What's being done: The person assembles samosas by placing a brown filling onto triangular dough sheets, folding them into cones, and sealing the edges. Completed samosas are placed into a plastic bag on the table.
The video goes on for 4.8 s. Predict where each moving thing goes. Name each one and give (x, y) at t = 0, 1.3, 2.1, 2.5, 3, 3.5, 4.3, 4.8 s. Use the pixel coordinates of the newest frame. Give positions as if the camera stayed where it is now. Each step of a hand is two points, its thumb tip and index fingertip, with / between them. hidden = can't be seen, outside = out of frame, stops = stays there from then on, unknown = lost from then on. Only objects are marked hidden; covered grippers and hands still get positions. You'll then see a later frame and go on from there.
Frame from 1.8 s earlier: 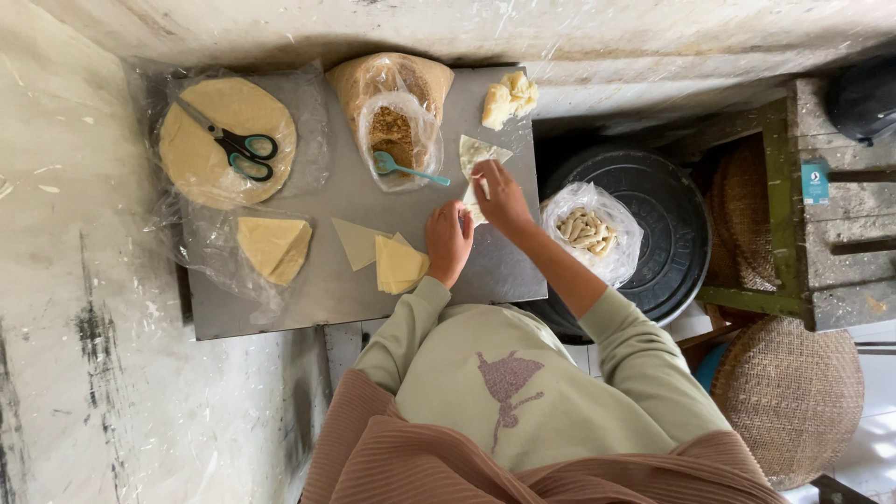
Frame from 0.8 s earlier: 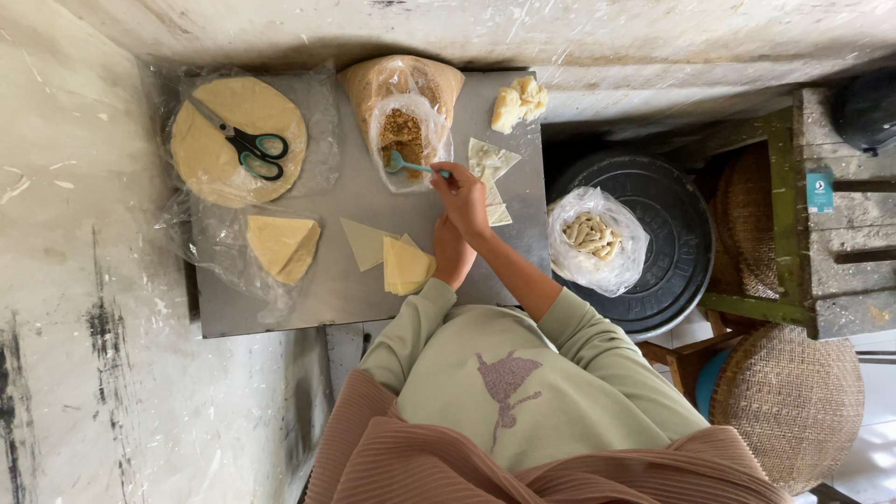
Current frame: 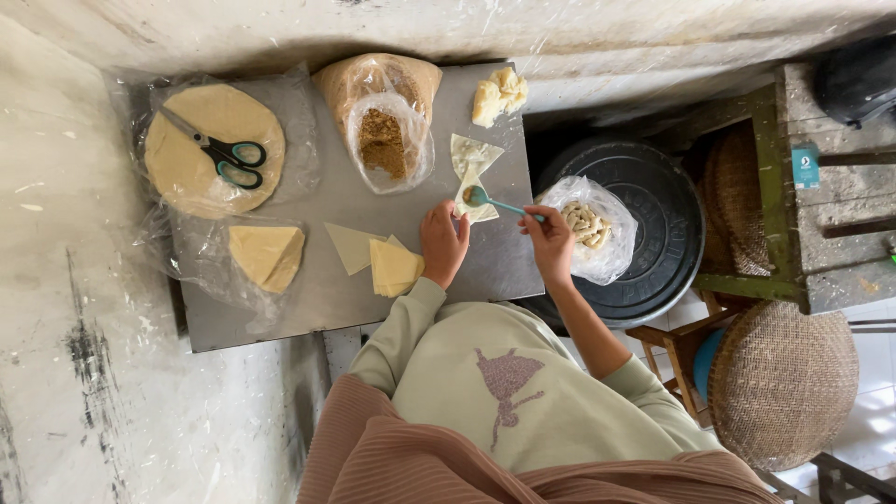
teal plastic spoon: (504, 206) (492, 204) (497, 199) (510, 200) (432, 156) (390, 152) (385, 157) (385, 157)
right hand: (528, 217)/(527, 209) (493, 204)/(490, 198) (509, 195)/(506, 192) (522, 198)/(520, 195) (441, 168)/(441, 156) (401, 183)/(395, 173) (508, 231)/(496, 200) (497, 213)/(503, 199)

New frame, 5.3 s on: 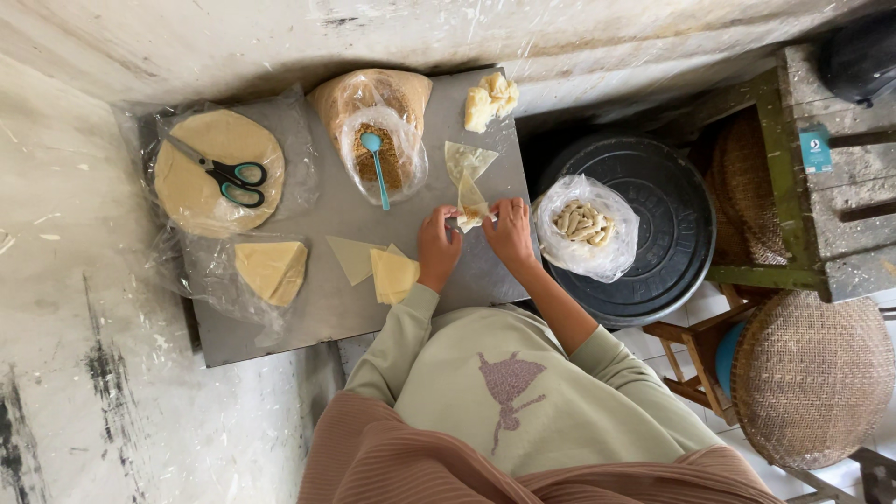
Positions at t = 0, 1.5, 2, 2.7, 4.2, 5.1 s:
triangular dough sheet: (470, 209) (468, 200) (468, 199) (465, 181) (475, 168) hidden
left hand: (456, 230)/(454, 210) (465, 204)/(458, 202) (467, 199)/(460, 197) (463, 204)/(454, 179) (462, 195)/(460, 191) (379, 235)/(372, 233)
right hand: (489, 217)/(496, 207) (477, 206)/(481, 200) (478, 200)/(479, 191) (490, 195)/(474, 162) (482, 176)/(479, 160) (469, 238)/(465, 228)

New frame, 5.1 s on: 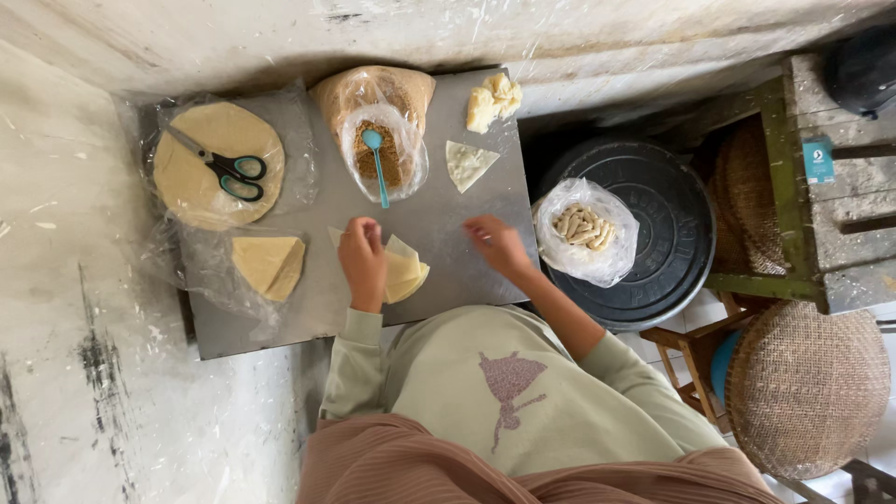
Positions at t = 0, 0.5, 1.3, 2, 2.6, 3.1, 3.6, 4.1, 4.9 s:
triangular dough sheet: (398, 249) (403, 244) (466, 198) stops
small stack of dough triangles: (403, 276) (403, 276) (403, 276) (403, 276) (403, 276) (394, 270) (388, 271) (382, 268) (382, 268)
left hand: (380, 228)/(373, 225) (383, 244)/(379, 234) (453, 217)/(456, 213) (456, 217)/(442, 205) (350, 245)/(322, 241) (359, 250)/(335, 248) (385, 262)/(370, 254) (426, 238)/(417, 228) (455, 217)/(445, 216)
right hand: (470, 233)/(466, 223) (406, 235)/(408, 221) (489, 215)/(483, 207) (494, 214)/(492, 200) (491, 212)/(484, 205) (435, 260)/(429, 253) (406, 280)/(401, 275) (512, 144)/(497, 117) (517, 137)/(491, 113)

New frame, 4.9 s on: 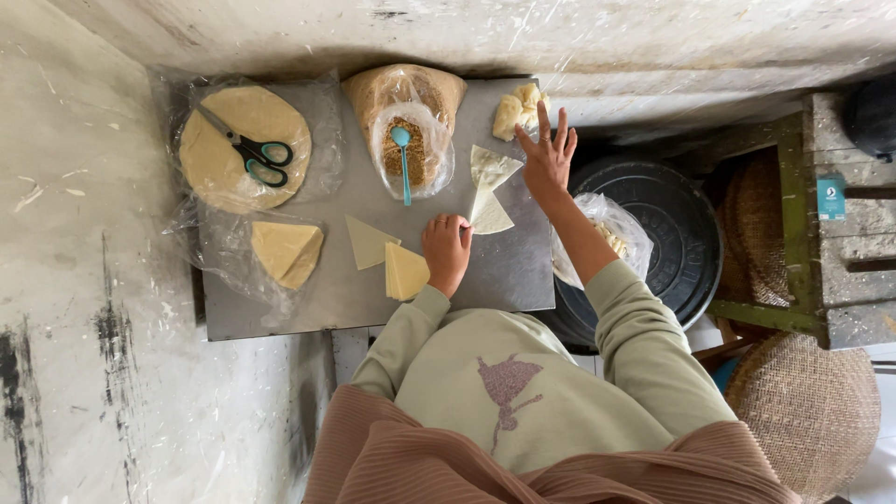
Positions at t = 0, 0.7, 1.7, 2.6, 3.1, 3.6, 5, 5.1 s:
right hand: (540, 154)/(517, 129) (548, 161)/(526, 132) (503, 201)/(483, 192) (519, 208)/(478, 193) (517, 197)/(481, 180) (513, 199)/(481, 180) (501, 230)/(503, 216) (495, 231)/(496, 213)

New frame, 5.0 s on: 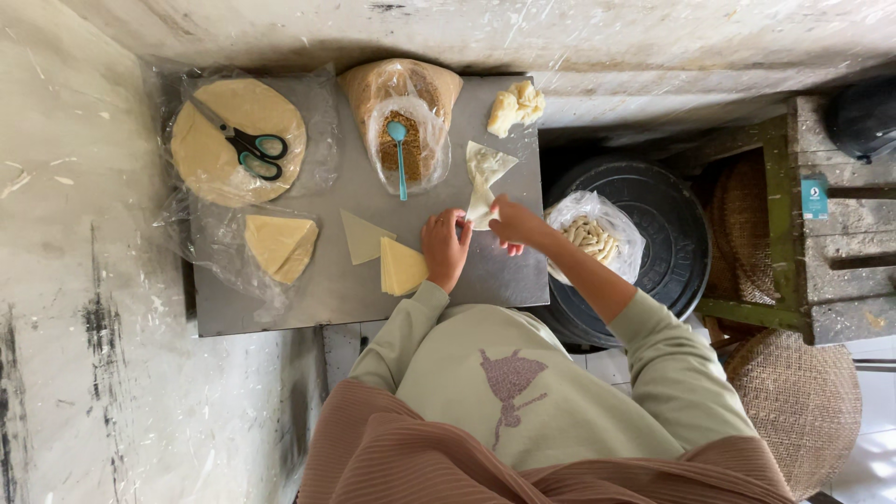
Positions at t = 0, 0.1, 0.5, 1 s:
right hand: (498, 224)/(499, 211) (492, 226)/(492, 208) (497, 253)/(478, 213) (516, 220)/(492, 222)

